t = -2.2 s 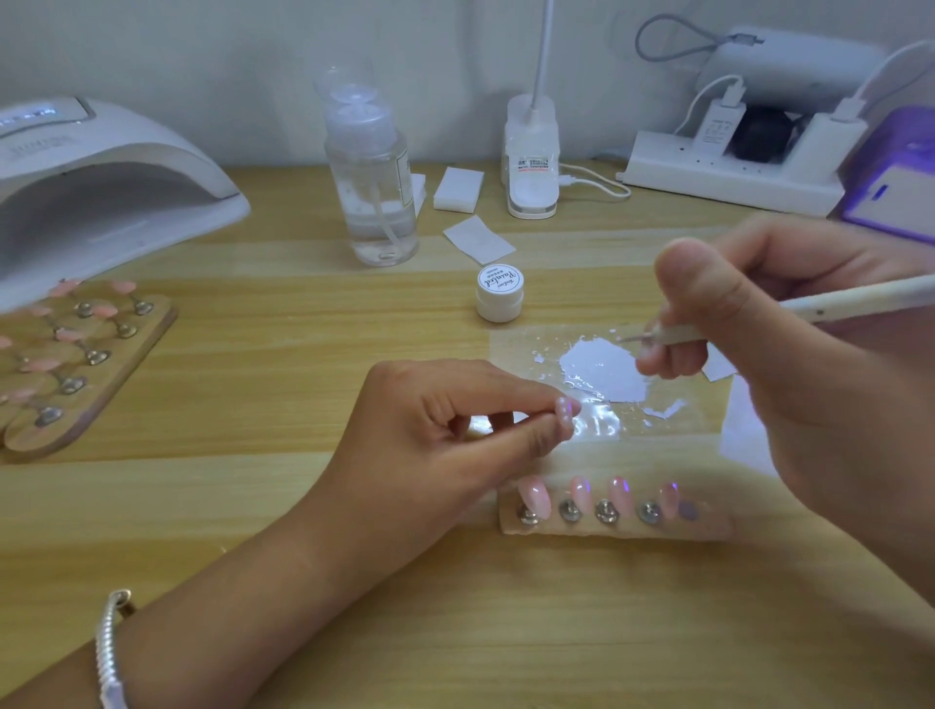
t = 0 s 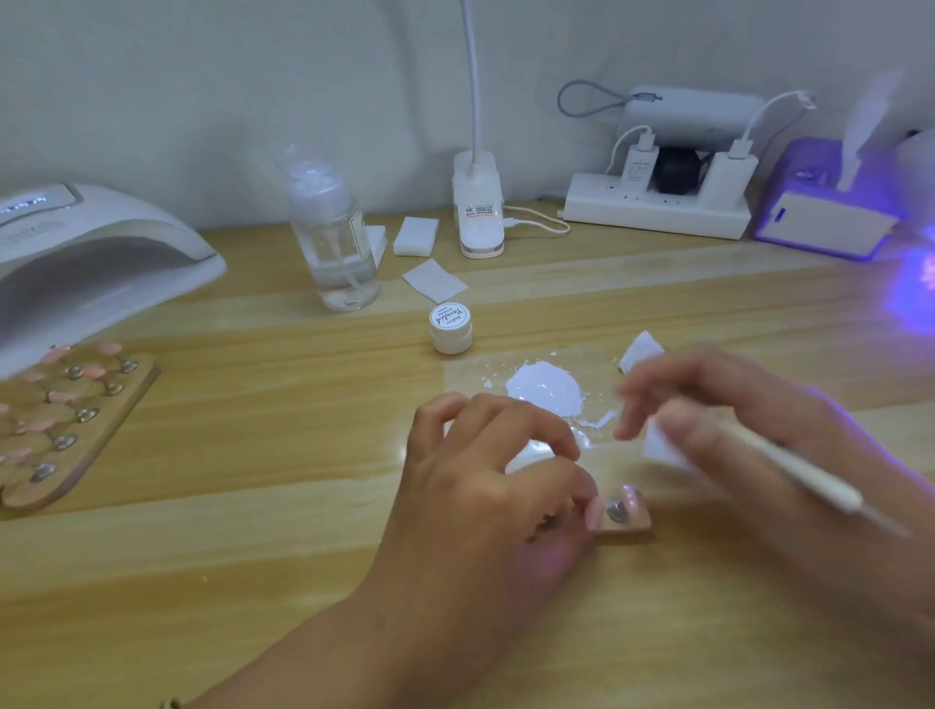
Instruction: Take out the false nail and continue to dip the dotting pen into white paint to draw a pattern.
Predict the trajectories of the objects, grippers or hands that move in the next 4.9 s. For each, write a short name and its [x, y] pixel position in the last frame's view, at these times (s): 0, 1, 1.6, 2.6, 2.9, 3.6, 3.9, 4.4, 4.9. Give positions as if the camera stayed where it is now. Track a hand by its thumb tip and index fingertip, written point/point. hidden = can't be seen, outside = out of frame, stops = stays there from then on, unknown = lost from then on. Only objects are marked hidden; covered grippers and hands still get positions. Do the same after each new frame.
white dotting pen: [774, 458] [600, 278] [635, 284] [623, 290] [622, 289] [625, 286] [655, 243] [590, 296] [587, 304]
pink false nail on metal stand: [592, 512] [480, 395] [501, 411] [504, 418] [503, 418] [504, 418] [502, 417] [495, 410] [490, 407]
left hand: [595, 493]/[587, 503] [492, 405]/[506, 403] [498, 415]/[520, 413] [500, 415]/[526, 414] [500, 413]/[527, 415] [502, 417]/[524, 420] [502, 413]/[524, 419] [498, 408]/[516, 409] [492, 406]/[505, 407]
right hand: [672, 442]/[629, 408] [541, 249]/[558, 325] [492, 284]/[540, 354] [495, 296]/[530, 369] [493, 297]/[524, 370] [497, 301]/[528, 370] [550, 220]/[576, 308] [537, 290]/[556, 355] [536, 300]/[555, 360]

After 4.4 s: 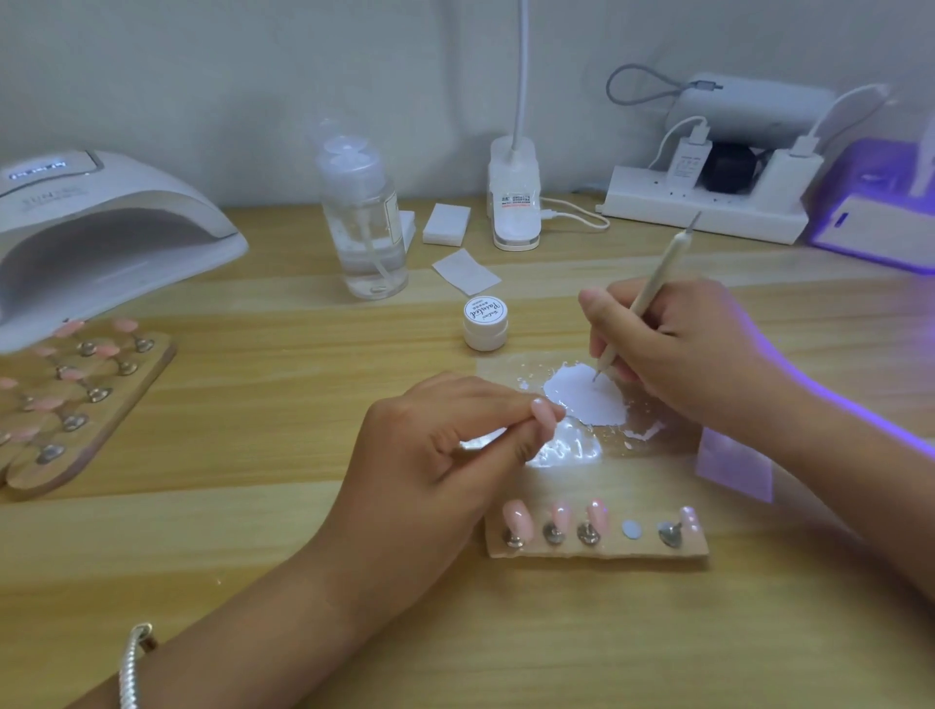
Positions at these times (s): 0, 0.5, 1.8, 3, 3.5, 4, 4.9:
white dotting pen: [646, 297] [641, 305] [724, 324] [755, 272] [645, 322] [662, 309] [723, 327]
right hand: [587, 287]/[603, 359] [584, 298]/[600, 364] [558, 305]/[580, 381] [610, 237]/[627, 323] [570, 314]/[598, 369] [577, 293]/[604, 350] [556, 305]/[581, 384]

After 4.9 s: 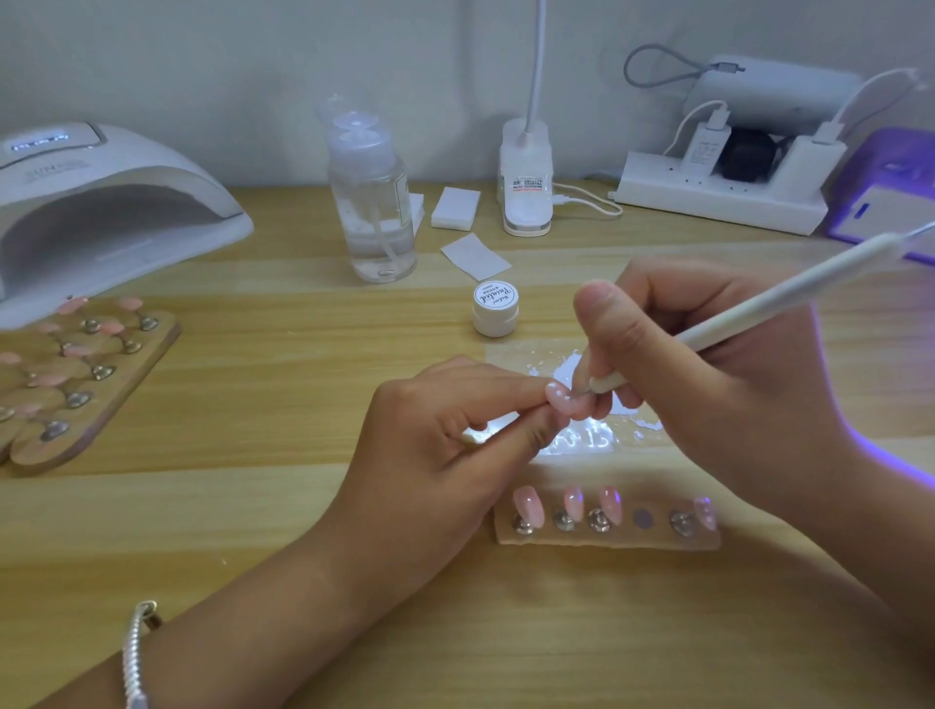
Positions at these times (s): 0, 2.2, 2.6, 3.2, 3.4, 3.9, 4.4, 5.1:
white dotting pen: [752, 311] [642, 359] [677, 390] [771, 473] [773, 504] [762, 502] [775, 308] [662, 291]
pink false nail on metal stand: [560, 398] [547, 383] [553, 381] [658, 500] [663, 516] [661, 516] [651, 515] [651, 515]
pink false nail on metal stand: [605, 510] [605, 510] [605, 510] [605, 510] [605, 510] [610, 517] [560, 405] [537, 394]
left hand: [560, 401]/[591, 390] [550, 396]/[569, 395] [558, 396]/[579, 379] [629, 567]/[616, 502] [612, 518]/[601, 505] [608, 513]/[603, 513] [580, 430]/[558, 427] [541, 410]/[545, 416]
right hand: [576, 286]/[599, 370] [87, 700]/[84, 607] unknown

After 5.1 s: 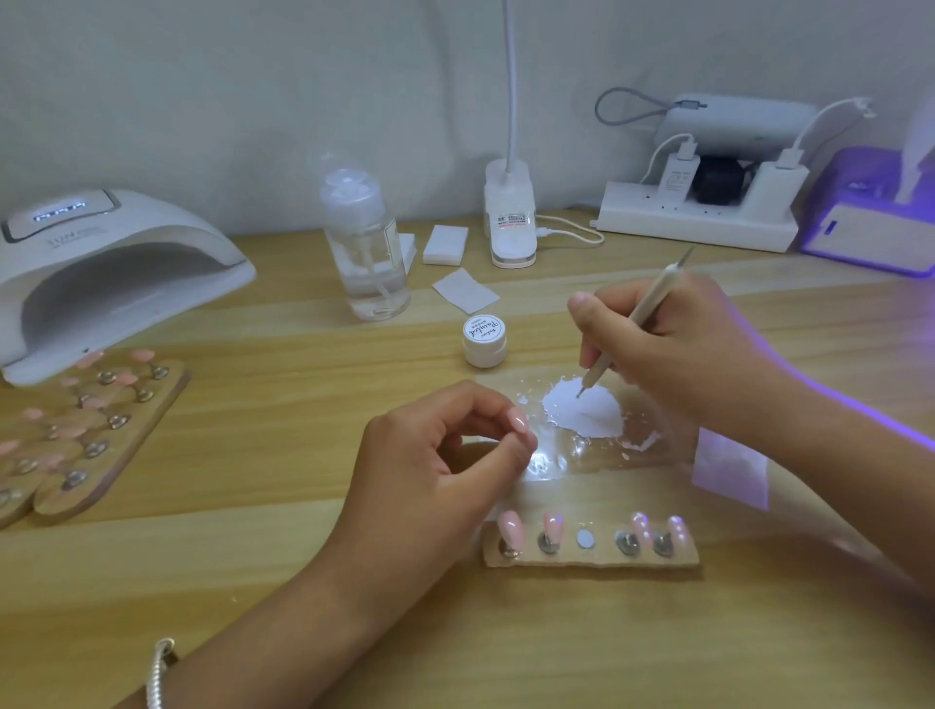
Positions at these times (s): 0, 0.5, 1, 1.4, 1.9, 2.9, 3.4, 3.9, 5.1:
white dotting pen: [634, 322] [630, 331] [630, 332] [637, 330] [727, 294] [701, 337] [700, 338] [715, 321] [690, 292]
pink false nail on metal stand: [520, 425] [526, 423] [526, 417] [525, 417] [536, 423] [545, 435] stops
left hand: [528, 439]/[529, 446] [533, 438]/[542, 445] [529, 427]/[543, 432] [534, 426]/[545, 435] [537, 434]/[548, 432] [549, 442]/[573, 439] stops
right hand: [571, 293]/[592, 367] [572, 306]/[595, 376] [577, 307]/[602, 373] [582, 301]/[599, 373] [564, 285]/[601, 356] [546, 323]/[573, 391] [539, 327]/[571, 399] [552, 308]/[583, 384] [583, 279]/[599, 338]

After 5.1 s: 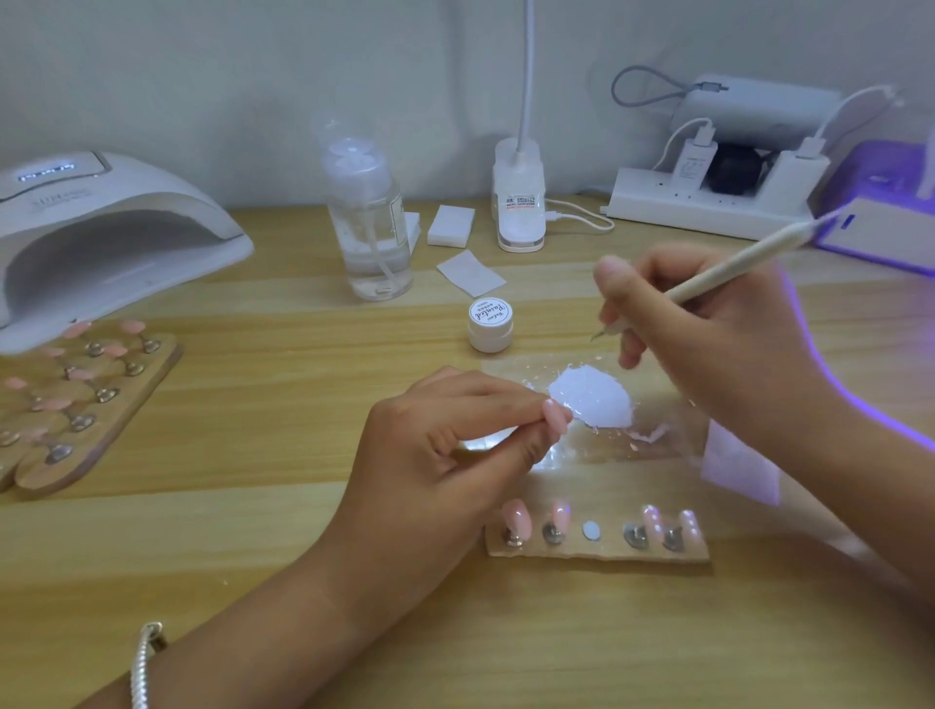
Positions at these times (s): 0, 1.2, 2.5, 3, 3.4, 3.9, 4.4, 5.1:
white dotting pen: [713, 278] [733, 343] [665, 316] [725, 286] [753, 312] [727, 334] [724, 335] [679, 308]
left hand: [561, 424]/[582, 431] [559, 426]/[585, 421] [548, 411]/[567, 421] [552, 415]/[567, 421] [557, 416]/[572, 419] [552, 418]/[575, 420] [550, 421]/[575, 420] [549, 414]/[564, 417]
right hand: [601, 261]/[613, 324] [559, 315]/[587, 391] [574, 321]/[615, 373] [588, 277]/[629, 338] [576, 296]/[617, 372] [555, 319]/[590, 392] [556, 326]/[583, 391] [572, 299]/[614, 361]

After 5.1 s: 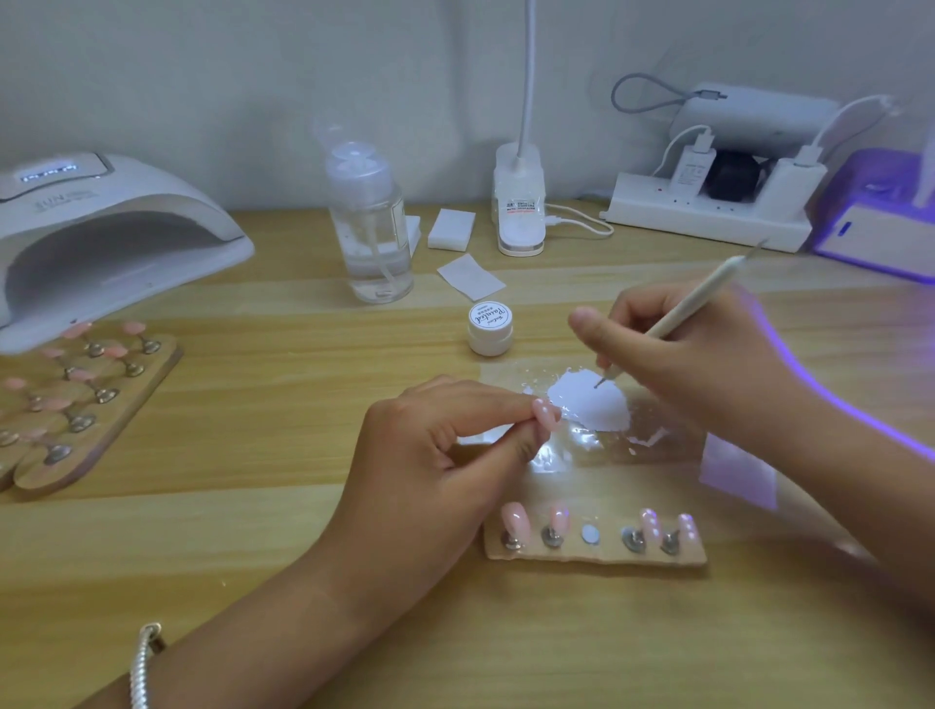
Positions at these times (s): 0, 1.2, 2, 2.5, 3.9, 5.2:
white dotting pen: [678, 314] [740, 326] [731, 342] [739, 331] [760, 301] hidden
pink false nail on metal stand: [544, 415] [551, 415] [550, 416] [551, 415] [550, 413] [565, 399]
left hand: [549, 418]/[563, 421] [554, 419]/[565, 422] [551, 422]/[577, 418] [550, 421]/[570, 413] [549, 423]/[566, 419] [567, 427]/[512, 400]
right hand: [572, 304]/[613, 366] [580, 295]/[617, 377] [564, 318]/[585, 392] [576, 305]/[603, 385] [605, 264]/[635, 349] unknown

